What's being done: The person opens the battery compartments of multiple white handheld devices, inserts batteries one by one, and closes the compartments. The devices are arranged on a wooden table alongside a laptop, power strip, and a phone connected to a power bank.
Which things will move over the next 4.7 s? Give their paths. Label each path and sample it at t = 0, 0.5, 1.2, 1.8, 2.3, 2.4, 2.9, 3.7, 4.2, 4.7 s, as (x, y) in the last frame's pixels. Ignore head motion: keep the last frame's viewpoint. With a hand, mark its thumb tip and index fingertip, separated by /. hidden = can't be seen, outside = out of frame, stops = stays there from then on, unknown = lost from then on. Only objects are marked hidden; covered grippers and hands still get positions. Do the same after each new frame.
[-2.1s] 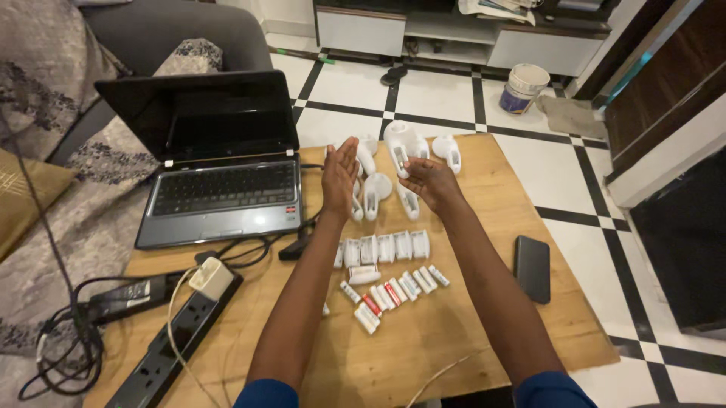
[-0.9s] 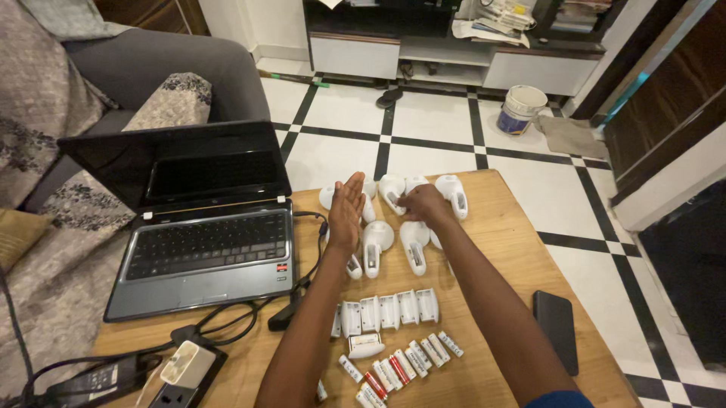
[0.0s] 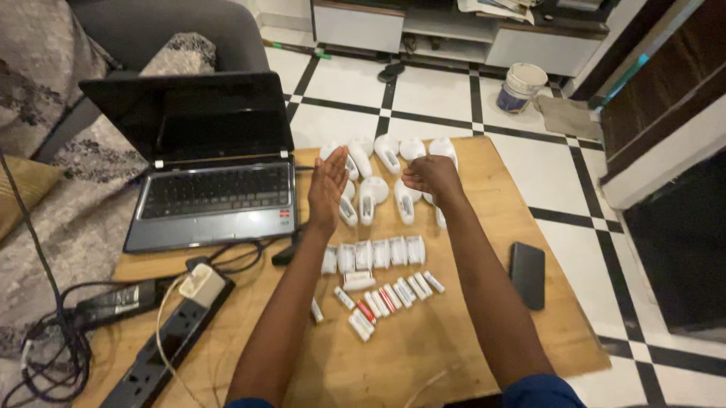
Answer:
white plastic battery holder: (360, 280) (360, 280) (360, 280) (361, 281) (362, 283) (361, 278) (363, 242) (369, 254) (374, 260) (383, 265)
left hand: (316, 162)/(340, 149) (309, 228)/(327, 200) (302, 247)/(321, 216) (292, 244)/(312, 213) (303, 246)/(316, 217) (310, 246)/(320, 219) (353, 258)/(353, 231) (358, 263)/(362, 241) (365, 270)/(368, 248) (376, 279)/(380, 257)
right hand: (414, 164)/(412, 168) (408, 218)/(397, 215) (374, 262)/(372, 253) (364, 298)/(361, 280) (360, 304)/(359, 286) (359, 296)/(359, 279) (354, 264)/(368, 255) (382, 251)/(379, 249) (381, 252)/(381, 252) (391, 257)/(392, 258)

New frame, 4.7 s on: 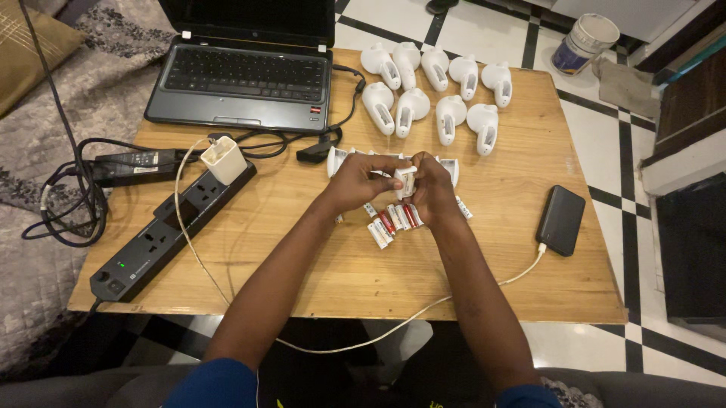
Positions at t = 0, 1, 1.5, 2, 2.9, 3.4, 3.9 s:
white plastic battery holder: (405, 181) (407, 182) (408, 181) (411, 181) (393, 152) (397, 157) (406, 167)
left hand: (400, 186)/(408, 164) (401, 185)/(412, 164) (401, 185)/(412, 166) (402, 185)/(414, 167) (388, 157)/(391, 139) (392, 162)/(396, 142) (395, 171)/(407, 156)
right hand: (419, 169)/(420, 170) (419, 176)/(414, 166) (421, 176)/(416, 165) (423, 175)/(417, 164) (395, 161)/(400, 142) (406, 152)/(411, 148) (419, 160)/(407, 162)

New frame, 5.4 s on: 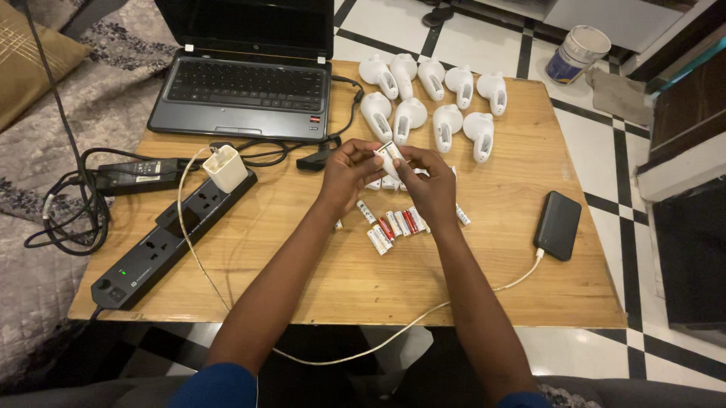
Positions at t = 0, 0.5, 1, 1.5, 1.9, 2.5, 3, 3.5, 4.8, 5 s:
white plastic battery holder: (389, 159) (391, 164) (394, 166) (395, 168) (397, 166) (399, 169) (400, 171) (406, 178) stops
white AA battery: hidden hidden hidden hidden hidden (413, 166) (417, 167) (454, 176) (460, 212) (460, 212)
left hand: (377, 159)/(375, 149) (380, 165)/(378, 154) (384, 169)/(384, 159) (388, 170)/(388, 158) (392, 171)/(392, 161) (387, 168)/(387, 156) (387, 168)/(387, 155) (392, 174)/(392, 161) stops
right hand: (397, 163)/(400, 150) (395, 164)/(399, 152) (396, 168)/(402, 160) (398, 162)/(401, 158) (399, 165)/(405, 160) (414, 158)/(409, 154) (420, 171)/(416, 151) (455, 178)/(454, 164) (464, 203)/(458, 203) (462, 203)/(455, 202)

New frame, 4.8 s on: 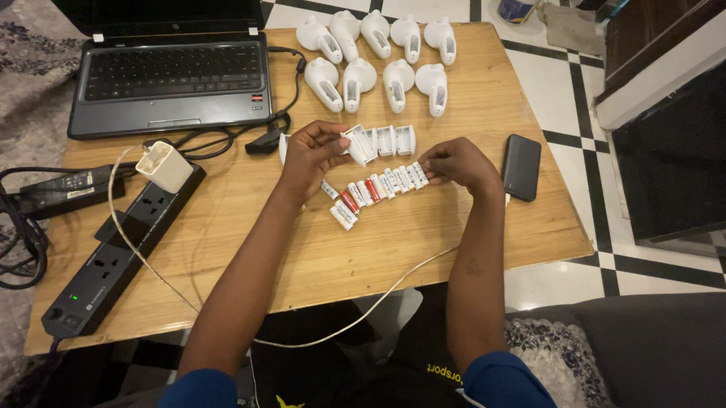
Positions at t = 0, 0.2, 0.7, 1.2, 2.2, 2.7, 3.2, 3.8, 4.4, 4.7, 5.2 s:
white plastic battery holder: (358, 145) (359, 145) (363, 147) (367, 148) (373, 151) (373, 148) (357, 136) (360, 136) stops
white AA battery: hidden hidden hidden (372, 148) hidden hidden (367, 130) (380, 128) (420, 132) (430, 148) (434, 163)
left hand: (343, 142)/(344, 129) (343, 142)/(345, 129) (346, 148)/(345, 133) (352, 149)/(352, 133) (365, 159)/(370, 143) (362, 156)/(368, 142) (347, 135)/(346, 120) (348, 134)/(348, 121) (350, 139)/(350, 123) stops
right hand: (426, 163)/(420, 164) (423, 163)/(416, 163) (425, 161)/(421, 161) (385, 150)/(381, 136) (380, 147)/(372, 140) (383, 140)/(369, 136) (366, 134)/(366, 127) (387, 130)/(383, 121) (427, 129)/(422, 124) (432, 143)/(430, 143) (434, 159)/(434, 159)

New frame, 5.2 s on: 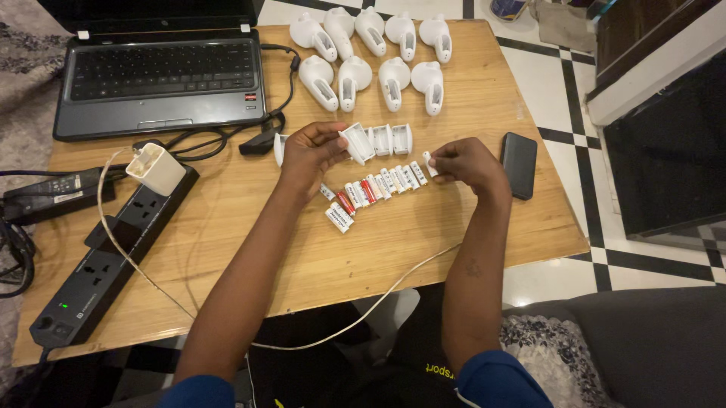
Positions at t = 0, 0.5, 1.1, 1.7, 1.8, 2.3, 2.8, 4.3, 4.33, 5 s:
white plastic battery holder: (356, 143) (355, 141) (354, 139) (354, 137) (354, 137) (355, 139) (365, 144) (425, 142) stops
left hand: (341, 142)/(341, 129) (339, 141)/(340, 127) (337, 138)/(338, 124) (337, 135)/(337, 122) (337, 135)/(338, 122) (339, 137)/(339, 124) (348, 144)/(350, 127) (276, 116)/(304, 91) (276, 116)/(303, 91) (268, 115)/(287, 90)
right hand: (430, 160)/(430, 160) (427, 171)/(427, 171) (430, 162)/(433, 171) (430, 153)/(435, 168) (429, 153)/(435, 168) (436, 141)/(444, 154) (378, 151)/(370, 149) (437, 136)/(434, 145) (437, 136)/(435, 145) (400, 80)/(396, 80)

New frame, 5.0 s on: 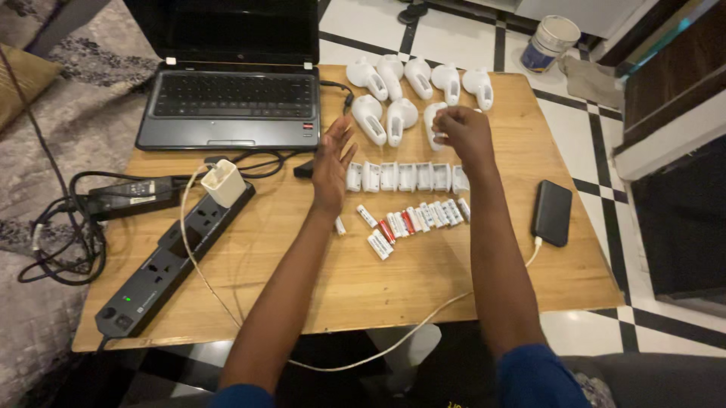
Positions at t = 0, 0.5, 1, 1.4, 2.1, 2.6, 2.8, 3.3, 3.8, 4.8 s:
white handheld device with round head: (390, 75) (390, 75) (390, 75) (390, 75) (394, 71) (405, 56) (408, 75) (375, 129) (382, 136) (398, 140)
left hand: (324, 140)/(340, 119) (319, 141)/(335, 118) (312, 140)/(331, 118) (308, 127)/(330, 110) (329, 61)/(344, 53) (350, 54)/(367, 42) (366, 71)/(373, 57) (368, 140)/(350, 110) (373, 148)/(359, 117) (389, 158)/(380, 124)
right hand: (443, 118)/(438, 118) (395, 81)/(400, 72) (384, 101)/(398, 89) (385, 99)/(400, 93) (387, 86)/(403, 87) (405, 89)/(415, 71) (407, 111)/(421, 83) (379, 167)/(390, 142) (397, 168)/(386, 157) (405, 174)/(399, 164)

